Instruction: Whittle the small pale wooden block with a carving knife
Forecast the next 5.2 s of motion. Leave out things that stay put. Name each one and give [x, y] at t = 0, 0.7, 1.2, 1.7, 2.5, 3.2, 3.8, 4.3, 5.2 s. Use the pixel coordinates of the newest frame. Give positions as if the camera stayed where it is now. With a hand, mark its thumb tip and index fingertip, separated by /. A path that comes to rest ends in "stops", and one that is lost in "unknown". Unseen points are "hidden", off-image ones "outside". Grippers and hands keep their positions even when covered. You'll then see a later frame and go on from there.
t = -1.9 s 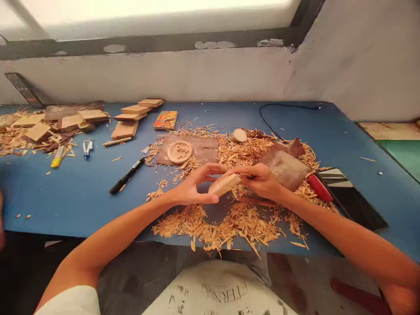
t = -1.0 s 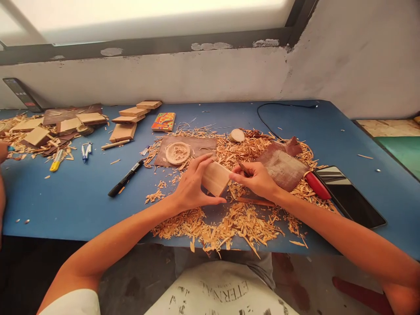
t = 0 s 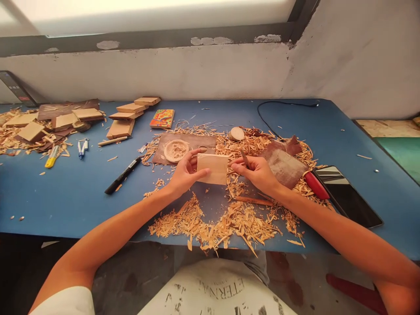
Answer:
small pale wooden block: [213, 169] [217, 174] [218, 184] [218, 180] [218, 182] [219, 189] stops
yellow-handled carving knife: [246, 161] [245, 163] [242, 167] [240, 177] [237, 178] [232, 181] [231, 181] [229, 178] [227, 178]
left hand: [212, 171]/[206, 151] [212, 190]/[213, 166] [214, 214]/[225, 169] [221, 203]/[224, 163] [221, 201]/[221, 166] [222, 215]/[223, 180] [221, 213]/[222, 179] stops
right hand: [232, 165]/[230, 167] [231, 170]/[227, 170] [228, 174]/[223, 173] [223, 188]/[222, 171] [223, 188]/[223, 174] [231, 182]/[241, 187] [231, 181]/[239, 185] [229, 179]/[241, 183] [228, 179]/[237, 183]

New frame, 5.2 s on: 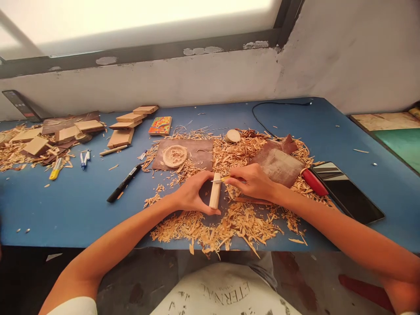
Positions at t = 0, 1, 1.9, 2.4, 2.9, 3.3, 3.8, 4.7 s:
small pale wooden block: [215, 191] [216, 193] [217, 193] [217, 197] [216, 196] [216, 195] [215, 195] [218, 199]
yellow-handled carving knife: [225, 180] [231, 181] [228, 182] [233, 167] [227, 189] [228, 186] [227, 187] [236, 173]
left hand: [220, 215]/[218, 181] [219, 218]/[220, 183] [219, 218]/[220, 183] [219, 222]/[222, 186] [219, 221]/[222, 186] [218, 220]/[221, 185] [218, 221]/[221, 186] [219, 226]/[223, 188]
right hand: [225, 181]/[235, 184] [230, 182]/[240, 185] [228, 186]/[240, 185] [236, 166]/[247, 170] [226, 192]/[239, 196] [229, 189]/[237, 191] [225, 190]/[238, 193] [235, 177]/[243, 180]

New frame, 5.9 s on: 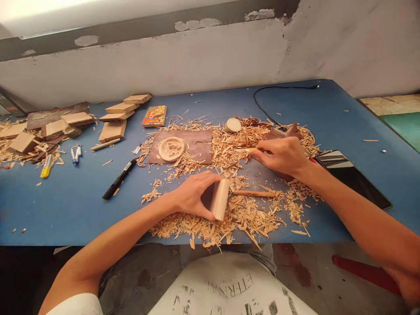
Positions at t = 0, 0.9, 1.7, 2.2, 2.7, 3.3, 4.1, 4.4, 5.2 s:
yellow-handled carving knife: hidden [235, 182] [245, 160] [232, 184] [252, 147] [230, 184] [232, 185] [231, 184] [240, 163]

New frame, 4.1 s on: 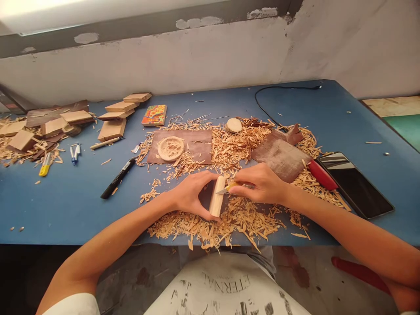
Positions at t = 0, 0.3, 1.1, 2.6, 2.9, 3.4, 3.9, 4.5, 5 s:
yellow-handled carving knife: [232, 186] [231, 185] [241, 163] [237, 169] [241, 162] [232, 186] [230, 187] [251, 149] [237, 192]
right hand: [229, 192]/[240, 189] [230, 190]/[243, 189] [241, 162]/[252, 167] [236, 169]/[246, 170] [241, 161]/[251, 166] [229, 191]/[242, 190] [230, 191]/[243, 190] [248, 153]/[261, 157] [233, 195]/[245, 191]

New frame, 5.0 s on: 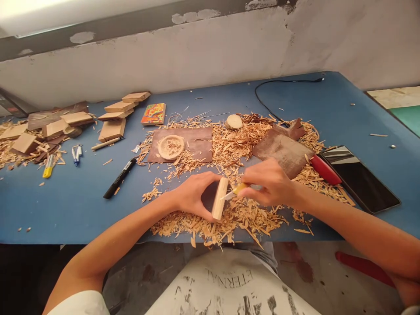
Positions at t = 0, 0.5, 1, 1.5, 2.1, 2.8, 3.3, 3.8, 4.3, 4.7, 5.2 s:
small pale wooden block: [220, 199] [220, 198] [220, 204] [220, 201] [216, 188] [196, 162] [183, 159] [190, 175] [195, 185] [196, 185] [197, 182]
yellow-handled carving knife: [238, 189] [234, 184] [246, 156] [240, 163] [243, 176] [241, 176] stops
left hand: [220, 223]/[227, 185] [221, 223]/[227, 185] [220, 225]/[230, 185] [220, 223]/[232, 181] [222, 212]/[226, 166] [182, 158]/[211, 158] [166, 143]/[205, 151] [173, 158]/[215, 177] [177, 170]/[213, 192] [180, 170]/[217, 190] [177, 170]/[216, 184]
right hand: [234, 193]/[246, 188] [232, 188]/[248, 187] [244, 162]/[258, 164] [238, 166]/[250, 167] [239, 182]/[251, 176] stops

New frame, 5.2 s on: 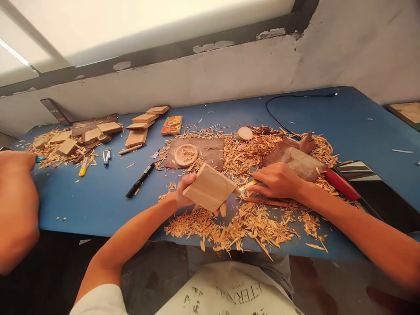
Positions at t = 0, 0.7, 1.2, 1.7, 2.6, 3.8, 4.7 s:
small pale wooden block: [210, 187] [212, 184] [226, 188] [224, 191] [224, 187] [228, 194] [218, 184]
left hand: [193, 175]/[227, 191] [200, 183]/[229, 181] [229, 218]/[231, 170] [222, 221]/[232, 173] [223, 216]/[230, 170] [226, 222]/[234, 172] [211, 206]/[223, 165]

